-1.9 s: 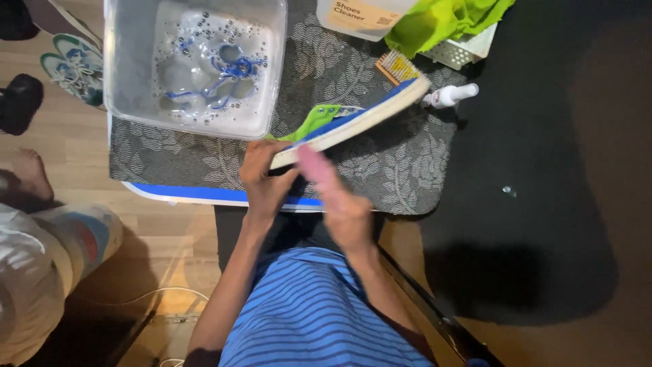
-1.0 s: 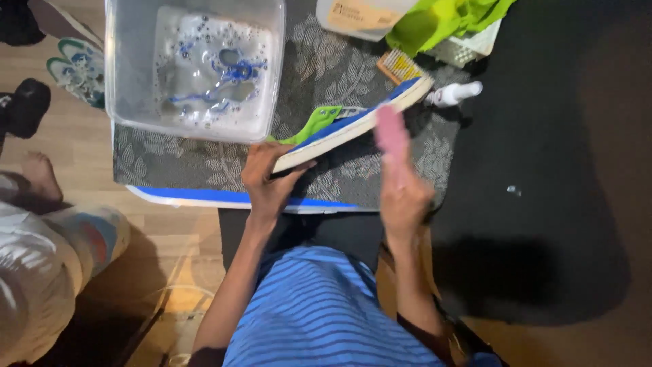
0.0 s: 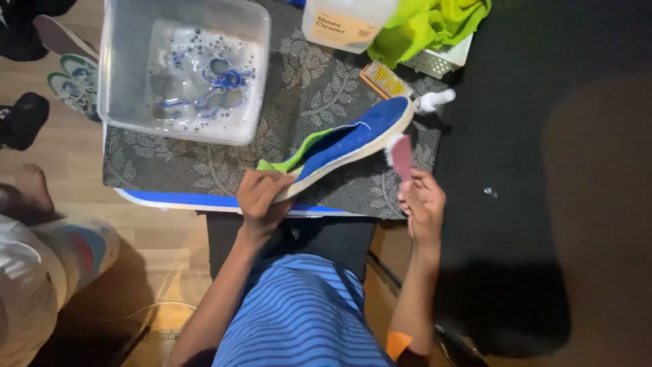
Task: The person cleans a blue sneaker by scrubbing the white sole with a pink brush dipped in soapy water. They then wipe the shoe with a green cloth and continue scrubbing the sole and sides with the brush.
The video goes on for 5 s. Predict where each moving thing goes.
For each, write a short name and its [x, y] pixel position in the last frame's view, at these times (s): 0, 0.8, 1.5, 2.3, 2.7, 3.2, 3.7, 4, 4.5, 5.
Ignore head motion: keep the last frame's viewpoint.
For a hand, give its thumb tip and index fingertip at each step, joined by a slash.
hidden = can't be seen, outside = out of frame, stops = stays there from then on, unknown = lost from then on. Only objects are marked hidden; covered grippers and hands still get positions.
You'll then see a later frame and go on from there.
blue sneaker with green heel: [341, 146] [340, 162] [339, 163] [343, 155] [338, 140] [336, 141] [338, 131] [348, 134] [333, 142] [318, 131]
pink brush: [401, 163] [393, 157] [398, 157] [405, 152] [382, 154] [354, 161] [353, 159] [358, 159] [340, 185] [336, 177]
left hand: [301, 181]/[293, 182] [384, 171]/[375, 130] [382, 151]/[359, 158] [357, 142]/[376, 128] [360, 128]/[371, 113] [358, 124]/[371, 111] [346, 126]/[363, 98] [343, 130]/[358, 95] [348, 107]/[360, 85] [329, 87]/[345, 71]
right hand: [402, 187]/[409, 171] [399, 172]/[400, 164] [409, 174]/[409, 169] [409, 171]/[411, 165] [393, 172]/[390, 166] [370, 178]/[359, 182] [368, 173]/[358, 180] [371, 172]/[357, 181] [351, 191]/[344, 199] [351, 155]/[363, 182]

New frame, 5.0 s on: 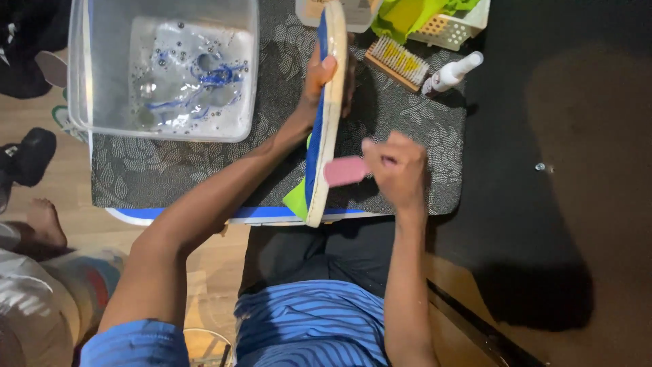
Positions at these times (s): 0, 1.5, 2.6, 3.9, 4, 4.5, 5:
blue sneaker with green heel: [326, 117] [347, 123] [328, 134] [358, 121] [358, 118] [366, 120] [369, 119]
pink brush: [351, 169] [356, 178] [335, 157] [384, 122] [381, 131] [356, 157] [325, 179]
small white spray bottle: [451, 73] [451, 73] [451, 73] [451, 73] [438, 37] [432, 44] [432, 50]
left hand: [334, 62]/[350, 44] [373, 73]/[365, 50] [380, 94]/[382, 97] [327, 153]/[312, 128] [326, 152]/[311, 129] [324, 157]/[307, 136] [322, 158]/[309, 139]
right hand: [367, 141]/[385, 172] [374, 167]/[364, 183] [319, 180]/[344, 125] [369, 132]/[396, 93] [385, 146]/[398, 106] [365, 180]/[364, 151] [330, 198]/[332, 167]

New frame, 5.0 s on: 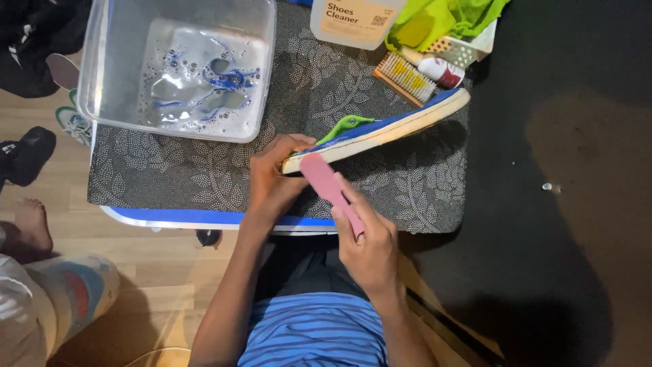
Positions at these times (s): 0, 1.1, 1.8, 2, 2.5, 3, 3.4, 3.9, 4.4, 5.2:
blue sneaker with green heel: [375, 131] [375, 130] [366, 141] [373, 139] [371, 134] [375, 136] [379, 132] [385, 130] [386, 141] [388, 145]
pink brush: [330, 189] [377, 168] [402, 166] [375, 172] [352, 177] [337, 193] [196, 64] [219, 105] [385, 198] [380, 201]
left hand: [327, 169]/[314, 149] [327, 170]/[313, 148] [327, 177]/[317, 154] [328, 177]/[322, 151] [326, 174]/[317, 154] [322, 177]/[317, 155] [306, 175]/[302, 157] [315, 179]/[301, 158] [350, 190]/[337, 177] [353, 192]/[338, 184]
right hand: [334, 208]/[337, 176] [382, 185]/[383, 157] [402, 186]/[416, 158] [375, 193]/[386, 163] [353, 197]/[360, 166] [339, 211]/[347, 181] [224, 79]/[219, 81] [245, 128]/[235, 108] [387, 218]/[400, 199] [381, 219]/[398, 204]

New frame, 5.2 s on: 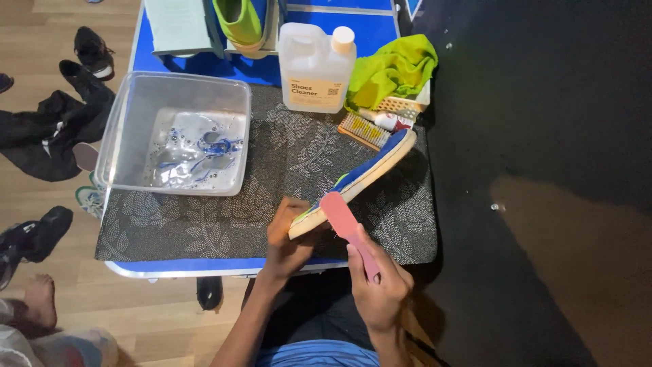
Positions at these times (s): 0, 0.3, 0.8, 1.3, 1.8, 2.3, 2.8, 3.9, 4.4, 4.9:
blue sneaker with green heel: [352, 182] [354, 181] [352, 181] [353, 180] [353, 181] [352, 181] [352, 180] [354, 189] [330, 192] [321, 192]
pink brush: [347, 229] [335, 232] [348, 224] [340, 232] [367, 218] [393, 194] [414, 177] [441, 165] [434, 162] [429, 169]
left hand: [326, 225]/[314, 219] [321, 222]/[313, 217] [325, 225]/[313, 215] [318, 220]/[311, 217] [328, 218]/[313, 213] [326, 214]/[311, 219] [327, 215]/[309, 220] [335, 218]/[311, 224] [296, 223]/[272, 228] [287, 222]/[262, 227]
right hand: [351, 246]/[363, 230] [341, 254]/[354, 235] [350, 245]/[363, 225] [344, 253]/[352, 232] [364, 239]/[369, 219] [386, 214]/[387, 208] [410, 195]/[414, 183] [431, 180]/[438, 165] [427, 174]/[430, 162] [423, 183]/[424, 177]

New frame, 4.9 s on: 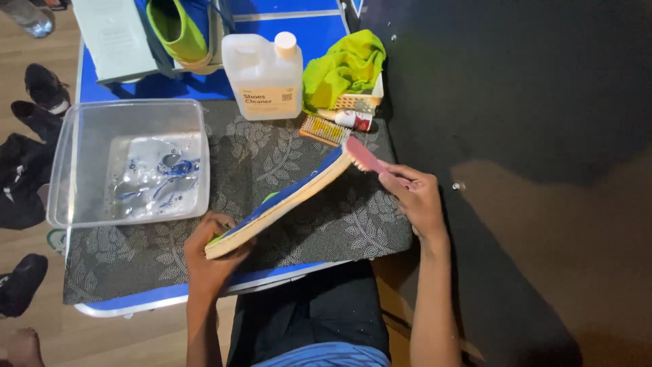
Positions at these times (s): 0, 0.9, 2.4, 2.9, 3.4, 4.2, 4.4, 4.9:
blue sneaker with green heel: [283, 200] [280, 200] [278, 206] [280, 205] [312, 162] [288, 209] [303, 213] [313, 196]
pink brush: [373, 162] [317, 199] [344, 181] stops
green cloth: [343, 68] [343, 68] [419, 99] [350, 144] [268, 217] [396, 211] [376, 214] [325, 264]
left hand: [253, 236]/[227, 246] [254, 236]/[227, 246] [256, 240]/[231, 246] [261, 239]/[231, 245] [253, 242]/[251, 242] [266, 256]/[225, 225] [283, 269]/[259, 238] [294, 282]/[297, 232]
right hand: [380, 175]/[381, 169] [329, 217]/[327, 211] [518, 40]/[485, 50] [355, 147]/[371, 116] [257, 274]/[242, 247] [431, 221]/[406, 183] [399, 220]/[384, 185] [329, 291]/[308, 234]

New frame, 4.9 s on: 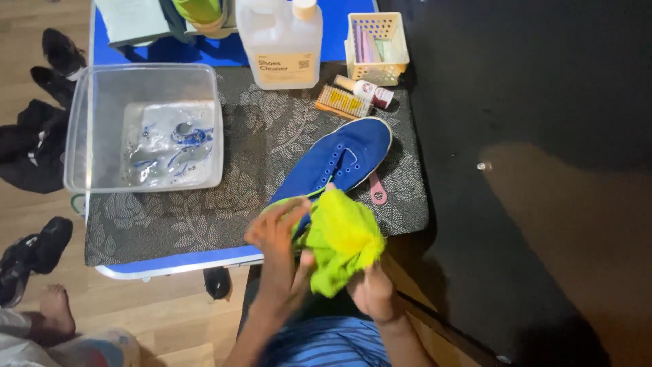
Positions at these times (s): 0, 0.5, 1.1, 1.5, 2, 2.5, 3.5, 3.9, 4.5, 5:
blue sneaker with green heel: [328, 170] [322, 173] [322, 173] [325, 176] [317, 178] [316, 177] [328, 165] [331, 164] [322, 164] [335, 161]
pink brush: [376, 187] [376, 187] [378, 186] [375, 185] [410, 166] [404, 151] [159, 136] [188, 161] [176, 140] [141, 128]
green cloth: [340, 241] [276, 324] [259, 141] [263, 135] stops
left hand: [308, 257]/[311, 207] [187, 283]/[256, 220] [291, 185]/[275, 152] [295, 229]/[262, 212] [272, 223]/[266, 220] [279, 211]/[255, 194] [278, 201]/[260, 173] [275, 210]/[264, 175] [276, 201]/[262, 177] [284, 209]/[274, 190]
right hand: [345, 269]/[323, 210] [345, 366]/[348, 349] [373, 181]/[381, 168] [372, 186]/[385, 182] [422, 189]/[423, 190] [414, 169]/[408, 164] [184, 132]/[171, 124] [213, 152]/[210, 159] [209, 129]/[200, 139] [191, 140]/[165, 120]

